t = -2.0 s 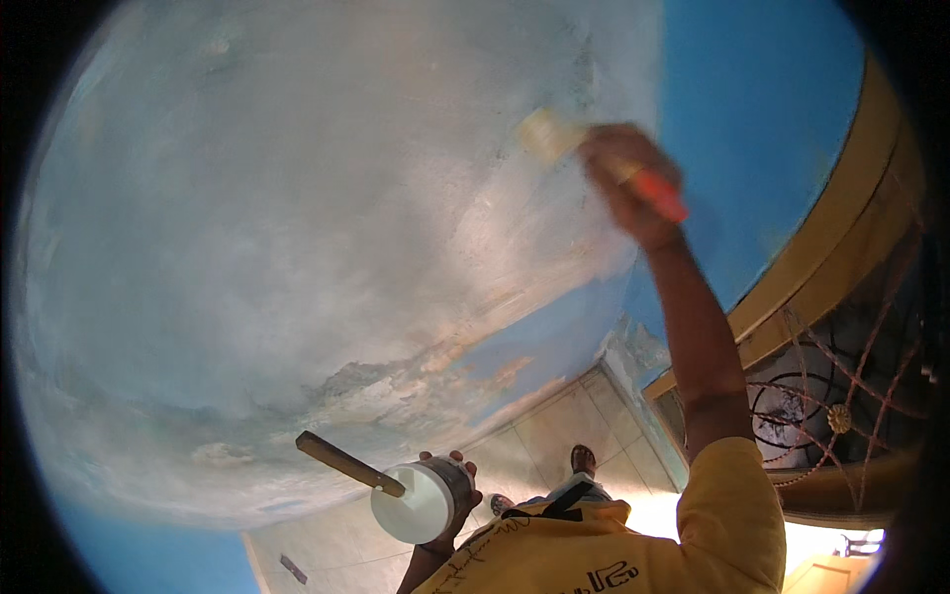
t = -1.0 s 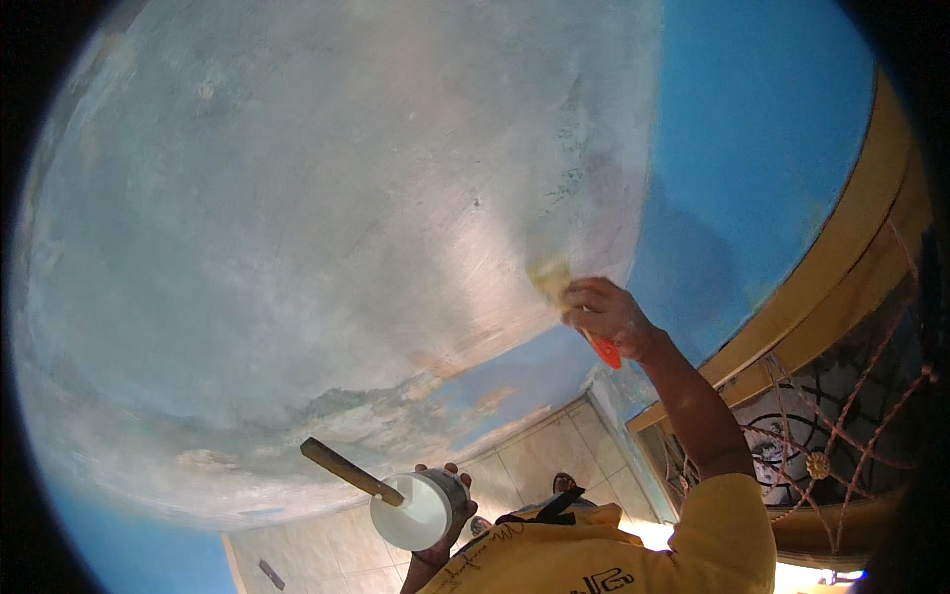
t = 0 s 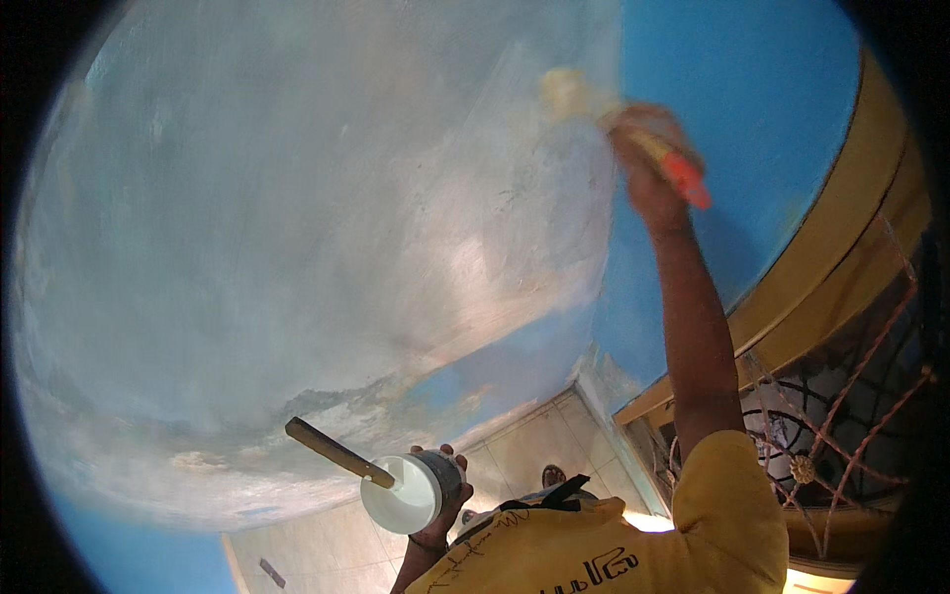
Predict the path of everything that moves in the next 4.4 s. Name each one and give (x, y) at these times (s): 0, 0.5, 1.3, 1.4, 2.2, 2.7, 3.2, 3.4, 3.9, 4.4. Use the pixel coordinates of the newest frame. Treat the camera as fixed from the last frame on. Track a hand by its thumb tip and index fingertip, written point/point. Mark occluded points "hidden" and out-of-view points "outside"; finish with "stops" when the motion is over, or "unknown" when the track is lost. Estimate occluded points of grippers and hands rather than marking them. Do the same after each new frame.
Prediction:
paintbrush with orange-tipped handle: (628, 131) (576, 294) (582, 327) (494, 365) (433, 409) (522, 366) (643, 306) (479, 361) (682, 265) (672, 274)
white paint tub with wooden stir stick: (410, 492) (397, 501) (365, 503) (363, 502) (364, 503) (373, 504) (365, 501) (363, 498) (369, 497) (375, 497)
left hand: (399, 471)/(414, 448) (399, 482)/(409, 455) (371, 481)/(389, 464) (369, 482)/(387, 464) (368, 484)/(383, 464) (376, 482)/(389, 461) (367, 481)/(381, 461) (364, 479)/(378, 460) (379, 480)/(393, 462) (400, 486)/(407, 462)
right hand: (610, 150)/(607, 133) (572, 294)/(572, 284) (573, 329)/(575, 324) (486, 368)/(489, 362) (438, 407)/(439, 395) (519, 368)/(522, 364) (621, 302)/(627, 297) (487, 361)/(486, 351) (660, 249)/(669, 244) (672, 259)/(675, 261)

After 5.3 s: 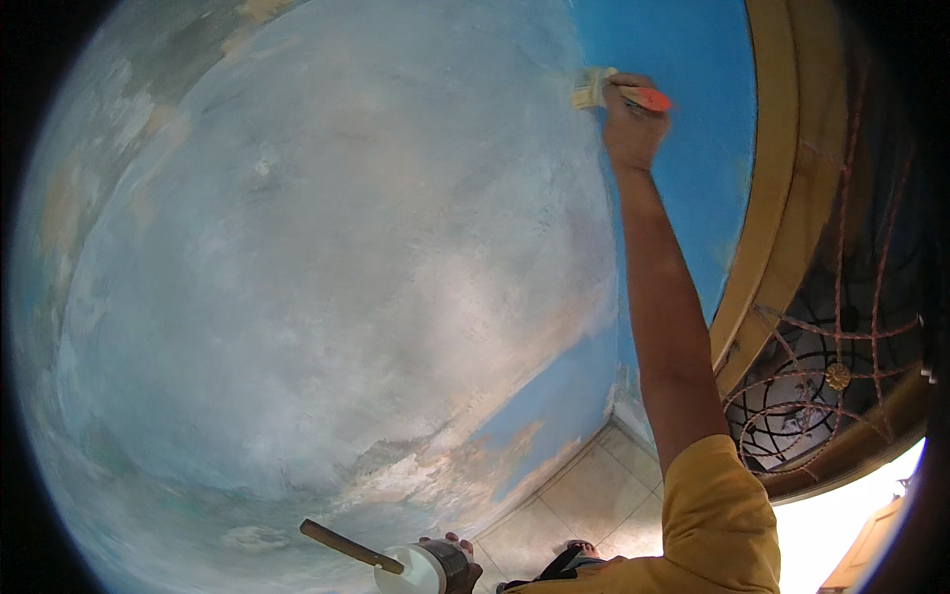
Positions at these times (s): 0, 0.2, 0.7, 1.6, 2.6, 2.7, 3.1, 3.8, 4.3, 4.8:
paintbrush with orange-tipped handle: (619, 94) (430, 190) (597, 224) (422, 517) (444, 487) (507, 433) (423, 488) (452, 443) (568, 398) (544, 403)
white paint tub with wooden stir stick: (420, 570) (418, 562) (419, 572) (399, 575) stops
left hand: (424, 551)/(431, 532) (424, 549)/(431, 529) (422, 561)/(425, 535) (395, 562)/(406, 547) stops
right hand: (603, 88)/(605, 80) (430, 192)/(423, 184) (584, 228)/(580, 219) (426, 514)/(423, 508) (445, 480)/(444, 470) (502, 430)/(500, 429) (424, 481)/(423, 478) (438, 440)/(439, 442) (562, 397)/(566, 396) (540, 402)/(541, 402)

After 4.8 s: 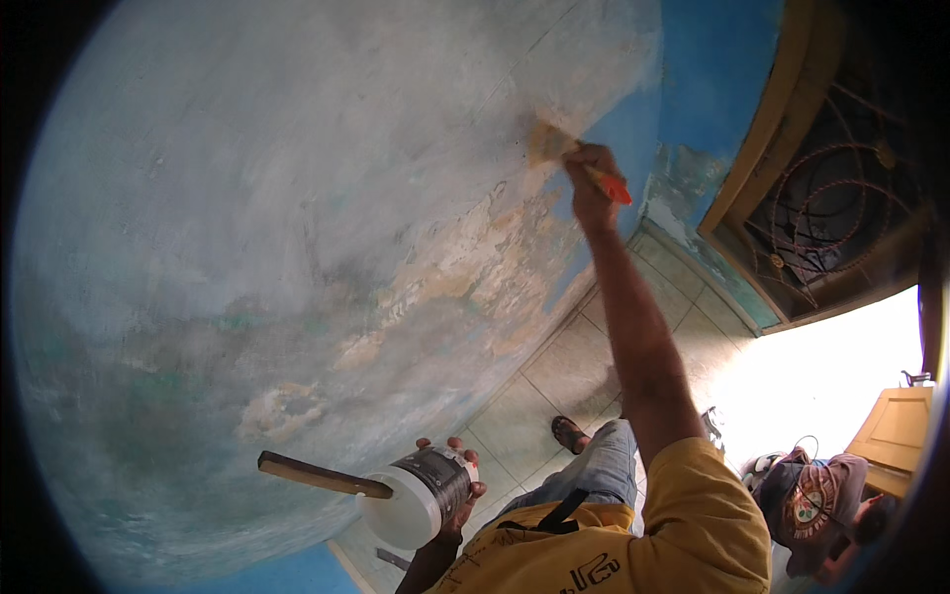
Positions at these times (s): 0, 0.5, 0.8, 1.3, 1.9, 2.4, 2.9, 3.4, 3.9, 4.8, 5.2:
paintbrush with orange-tipped handle: (576, 160) (432, 317) (597, 130) (551, 130) (530, 347) (668, 375) (555, 528) (513, 479) (522, 495) (474, 473) (89, 392)
white paint tub with wooden stir stick: (416, 497) (412, 496) (418, 498) (423, 496) (426, 488) (479, 441) (536, 420) (529, 432) (528, 437) (457, 480) (371, 515)
left hand: (411, 470)/(420, 441) (410, 473)/(420, 443) (413, 475)/(422, 446) (410, 479)/(425, 448) (415, 470)/(430, 441) (465, 444)/(487, 407) (490, 423)/(516, 391) (466, 434)/(508, 399) (463, 443)/(500, 410) (412, 486)/(433, 454) (346, 510)/(356, 491)
right hand: (568, 162)/(571, 160) (435, 302)/(438, 302) (574, 136)/(572, 132) (530, 147)/(526, 139) (524, 343)/(528, 337) (681, 382)/(689, 345) (540, 532)/(522, 526) (518, 493)/(498, 485) (515, 509)/(506, 484) (485, 444)/(464, 450) (85, 421)/(78, 363)

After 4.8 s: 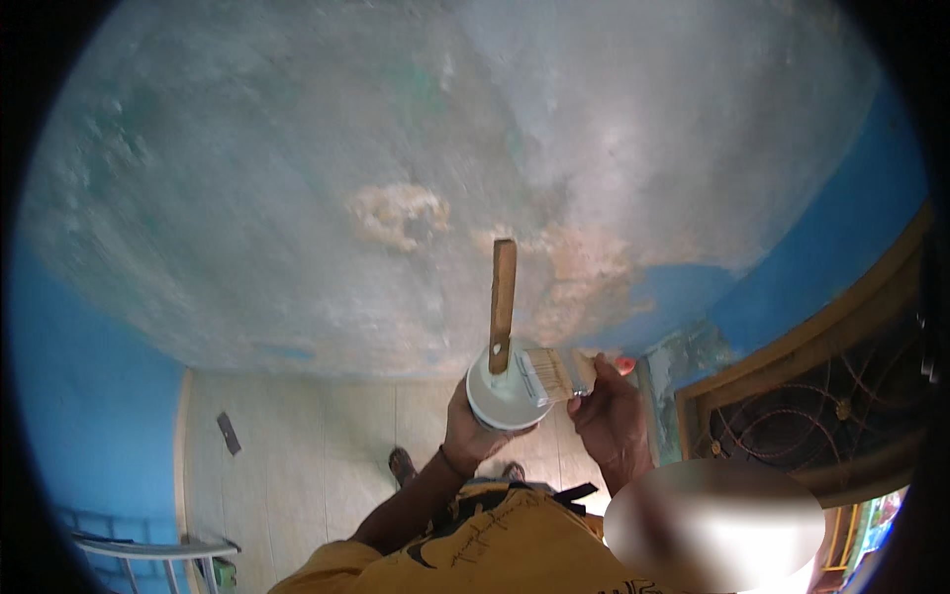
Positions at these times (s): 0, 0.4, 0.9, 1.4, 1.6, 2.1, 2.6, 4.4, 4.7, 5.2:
paintbrush with orange-tipped handle: (574, 373) (543, 68) outside outside outside outside (165, 10) outside outside outside
white paint tub with wooden stir stick: (509, 386) (378, 371) (291, 368) (270, 368) (271, 367) (280, 370) (277, 365) stops
left hand: (468, 367)/(507, 356) (355, 350)/(389, 341) (264, 356)/(298, 348) (255, 369)/(288, 351) (244, 363)/(284, 351) (250, 364)/(294, 350) (255, 359)/(289, 347) (257, 349)/(289, 348) (268, 341)/(298, 349) (271, 348)/(298, 346)
right hand: (605, 355)/(586, 352) (563, 77)/(587, 68) outside outside outside outside (175, 20)/(156, 4) outside outside outside/(171, 0)

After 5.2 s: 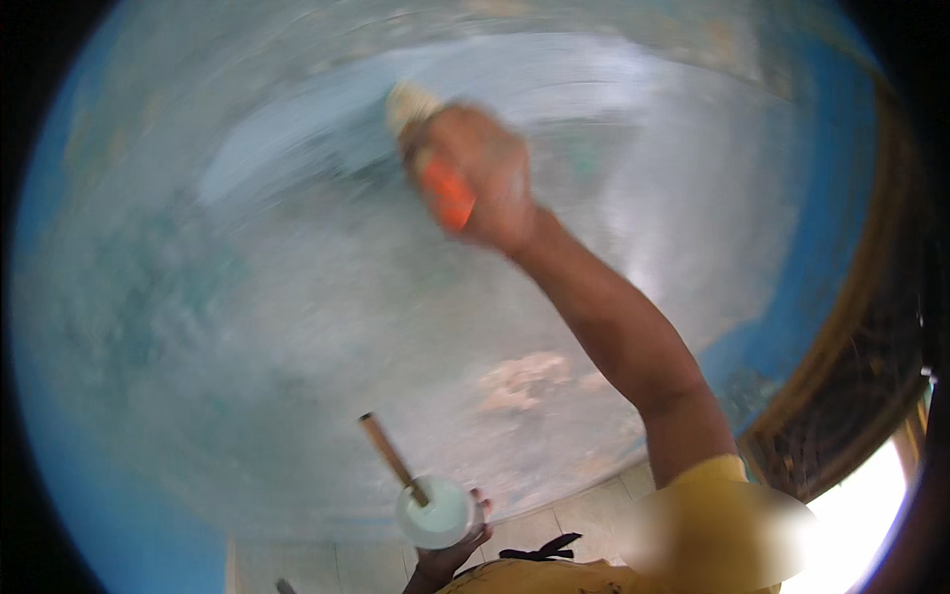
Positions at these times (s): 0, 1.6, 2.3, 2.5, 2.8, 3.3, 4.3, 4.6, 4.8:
paintbrush with orange-tipped handle: (427, 151) (658, 181) (652, 142) (358, 231) (622, 119) (514, 219) (679, 213) (711, 194) (613, 290)
white paint tub with wooden stir stick: (438, 514) (436, 521) (441, 518) (436, 516) (438, 517) (450, 518) (470, 518) stops
left hand: (425, 503)/(459, 491) (410, 504)/(451, 500) (419, 511)/(448, 498) (419, 509)/(444, 494) (416, 511)/(434, 492) (439, 511)/(475, 499) (455, 507)/(487, 493) (479, 514)/(494, 497) (452, 514)/(483, 498)
right hand: (435, 160)/(424, 149) (652, 183)/(652, 181) (637, 137)/(635, 133) (362, 250)/(350, 234) (614, 115)/(622, 103) (484, 240)/(487, 223) (672, 207)/(678, 205) (691, 194)/(697, 188) (607, 294)/(609, 287)

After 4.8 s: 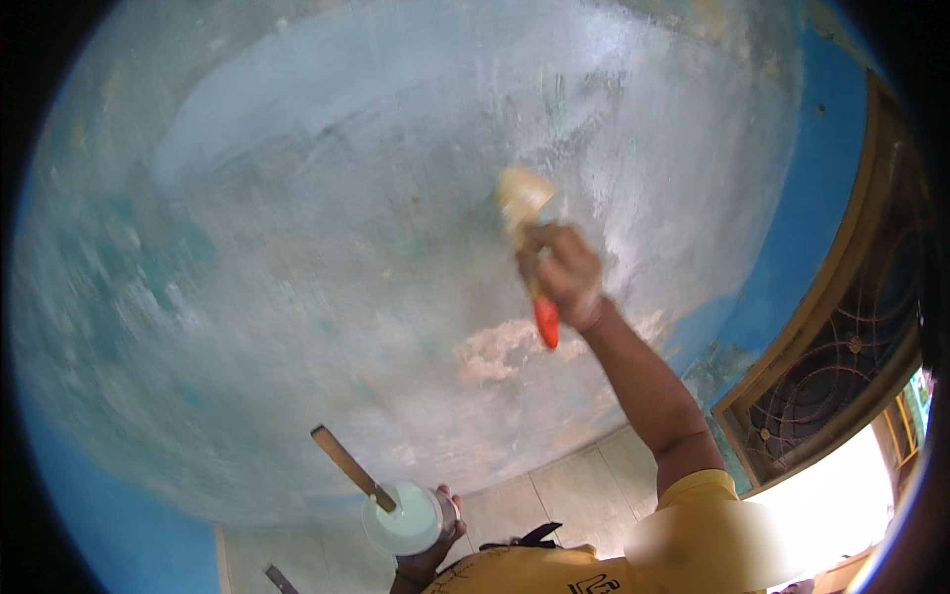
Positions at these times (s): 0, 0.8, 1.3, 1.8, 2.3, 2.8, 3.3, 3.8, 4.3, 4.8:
paintbrush with orange-tipped handle: (531, 255) (407, 481) (373, 487) (391, 457) (431, 471) (419, 473) (340, 456) (145, 295) (211, 147) (127, 242)
white paint tub with wooden stir stick: (408, 518) (430, 498) (399, 499) (407, 496) (415, 495) (407, 485) (371, 475) (330, 509) (311, 509) (292, 519)
left hand: (390, 512)/(421, 494) (385, 489)/(415, 472) (358, 490)/(387, 475) (364, 488)/(395, 474) (374, 489)/(407, 476) (372, 482)/(399, 461) (341, 473)/(369, 454) (302, 504)/(334, 490) (287, 504)/(312, 493) (276, 518)/(298, 503)
right hand: (525, 261)/(523, 253) (400, 503)/(387, 486) (377, 505)/(357, 487) (393, 450)/(395, 432) (445, 449)/(444, 452) (435, 481)/(442, 462) (349, 471)/(331, 471) (139, 276)/(121, 280) (198, 143)/(201, 127) (126, 264)/(116, 253)

